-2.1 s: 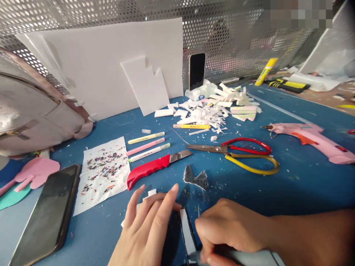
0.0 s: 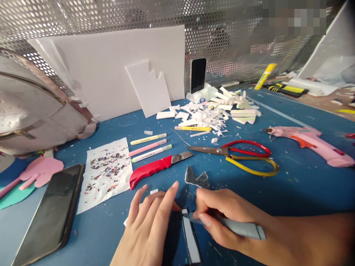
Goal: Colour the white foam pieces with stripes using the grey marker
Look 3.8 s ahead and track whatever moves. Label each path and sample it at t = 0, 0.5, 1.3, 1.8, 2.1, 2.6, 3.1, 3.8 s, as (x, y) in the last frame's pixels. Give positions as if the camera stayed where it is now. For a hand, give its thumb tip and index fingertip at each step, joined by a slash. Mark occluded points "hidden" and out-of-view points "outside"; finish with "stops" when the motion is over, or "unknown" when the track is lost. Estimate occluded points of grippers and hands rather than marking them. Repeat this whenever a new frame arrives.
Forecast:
grey marker: (226, 223) (225, 223) (231, 220) (235, 224) (238, 230) (244, 243) (256, 256) outside
white foam strip with dark edges: (191, 238) (191, 238) (191, 238) (191, 238) (191, 238) (191, 238) (191, 238) (185, 201)
left hand: (196, 254)/(176, 186) (197, 257)/(176, 187) outside/(176, 186) (197, 255)/(176, 185) (199, 258)/(176, 185) (197, 259)/(175, 186) (200, 265)/(176, 185) (180, 210)/(167, 157)
right hand: (200, 215)/(214, 222) (200, 212)/(215, 223) (202, 207)/(218, 220) (205, 217)/(223, 225) (208, 225)/(226, 232) (213, 244)/(228, 250) (219, 257)/(233, 264) outside

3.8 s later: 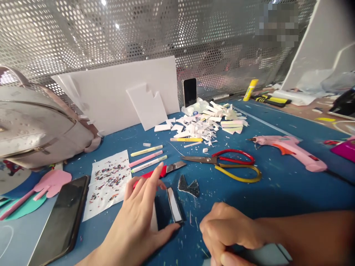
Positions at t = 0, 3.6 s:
grey marker: (256, 256) (221, 218)
white foam strip with dark edges: (175, 205) (175, 222)
right hand: (221, 264)/outside (201, 214)/(195, 215)

